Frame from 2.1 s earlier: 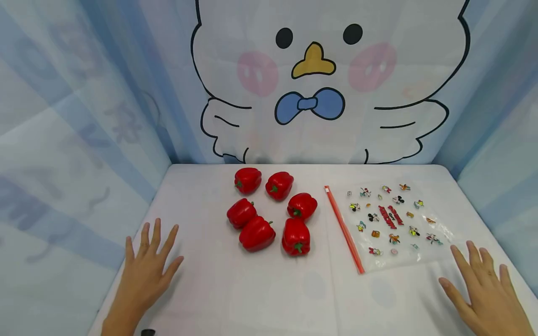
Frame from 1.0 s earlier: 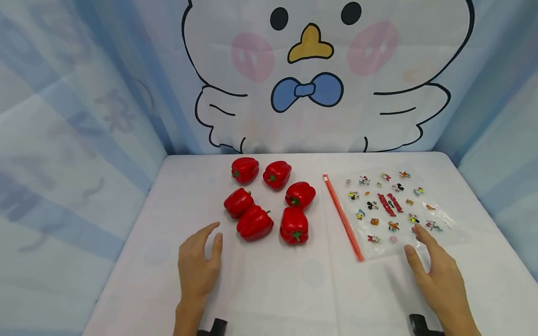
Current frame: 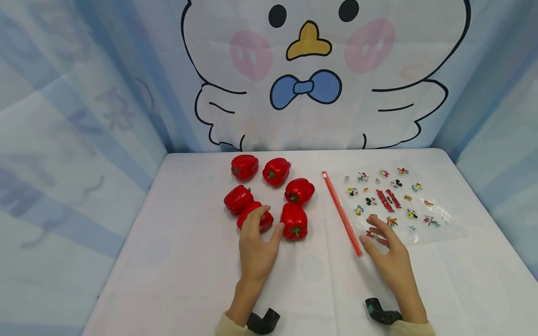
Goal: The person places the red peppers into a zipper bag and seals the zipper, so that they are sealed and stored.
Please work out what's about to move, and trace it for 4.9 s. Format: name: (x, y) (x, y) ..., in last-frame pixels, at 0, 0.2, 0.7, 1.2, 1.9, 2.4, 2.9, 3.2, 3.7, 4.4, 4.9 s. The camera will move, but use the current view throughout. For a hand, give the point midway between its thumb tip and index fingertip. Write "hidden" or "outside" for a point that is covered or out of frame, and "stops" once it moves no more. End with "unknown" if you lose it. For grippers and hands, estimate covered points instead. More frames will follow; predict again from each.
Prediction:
red bell pepper: (294, 221) (294, 221) (294, 221) (294, 220) (292, 220) (306, 222) (325, 218) (332, 219) (334, 223) (337, 215) (340, 205)
left hand: (279, 215) (287, 216) (301, 215) (304, 216) (302, 218) (312, 218) (328, 212) (335, 211) (338, 216) (342, 215) (344, 205)
right hand: (364, 223) (361, 223) (358, 225) (354, 232) (354, 233) (356, 232) (357, 232) stops

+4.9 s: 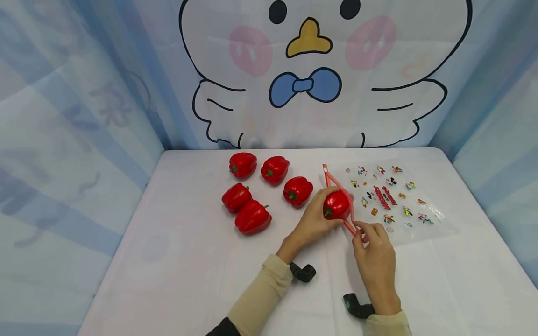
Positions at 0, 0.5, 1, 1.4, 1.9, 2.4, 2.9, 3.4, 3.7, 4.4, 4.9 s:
red bell pepper: (338, 204) (340, 201) (345, 208) (352, 208) (360, 212) (365, 213) stops
left hand: (342, 204) (339, 203) (346, 209) (348, 209) (355, 213) (358, 214) (349, 213) (329, 199) (313, 182) (303, 188) (302, 189)

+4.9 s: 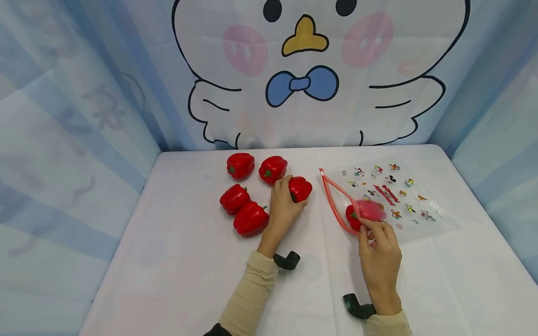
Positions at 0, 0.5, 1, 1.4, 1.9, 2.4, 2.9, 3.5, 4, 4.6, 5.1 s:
red bell pepper: (366, 215) (366, 215) (366, 215) (366, 215) (373, 210) (378, 208) (379, 208) (379, 208) (381, 207) (382, 206) (385, 205)
red bell pepper: (298, 189) (308, 193) (328, 207) (338, 216) (344, 215) (349, 213) (352, 214) (354, 220) (356, 218) (358, 220) (362, 220)
left hand: (301, 189) (309, 191) (329, 204) (340, 213) (347, 212) (351, 211) (353, 213) (351, 218) (353, 216) (353, 216) (358, 219)

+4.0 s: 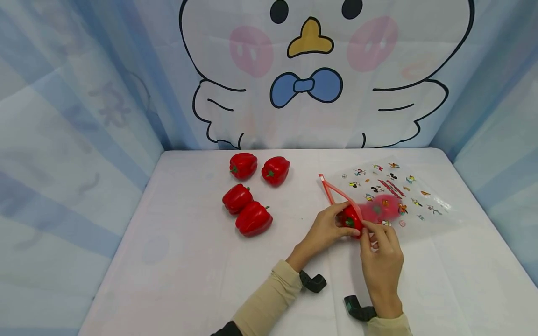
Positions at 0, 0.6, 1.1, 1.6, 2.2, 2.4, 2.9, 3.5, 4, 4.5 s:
left hand: (356, 216) (356, 217) (361, 219) (359, 218) (348, 214) (343, 213) (319, 212) (282, 213) (267, 214) (265, 218)

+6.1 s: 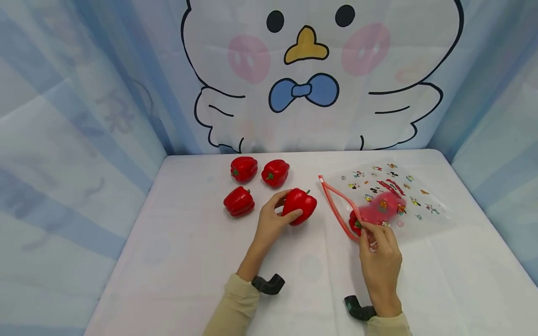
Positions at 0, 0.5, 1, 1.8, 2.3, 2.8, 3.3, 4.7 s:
red bell pepper: (298, 206) (317, 210) (326, 206) (332, 209) (332, 208) (334, 205) (334, 205) (341, 201)
left hand: (297, 200) (318, 201) (325, 199) (331, 201) (328, 201) (326, 198) (324, 200) (334, 202)

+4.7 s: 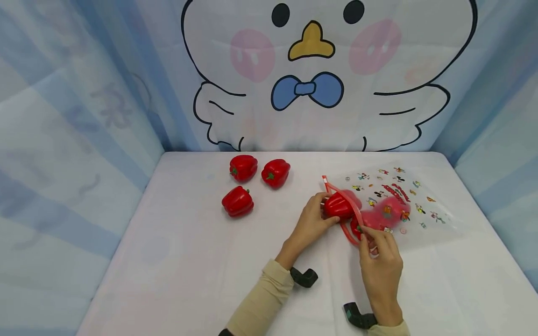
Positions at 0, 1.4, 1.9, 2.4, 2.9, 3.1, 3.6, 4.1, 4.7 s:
red bell pepper: (343, 204) (353, 199) (359, 199) (363, 196) stops
left hand: (336, 205) (341, 202) (345, 205) (346, 206) (348, 210) (346, 213) (323, 214) (299, 202) (267, 192)

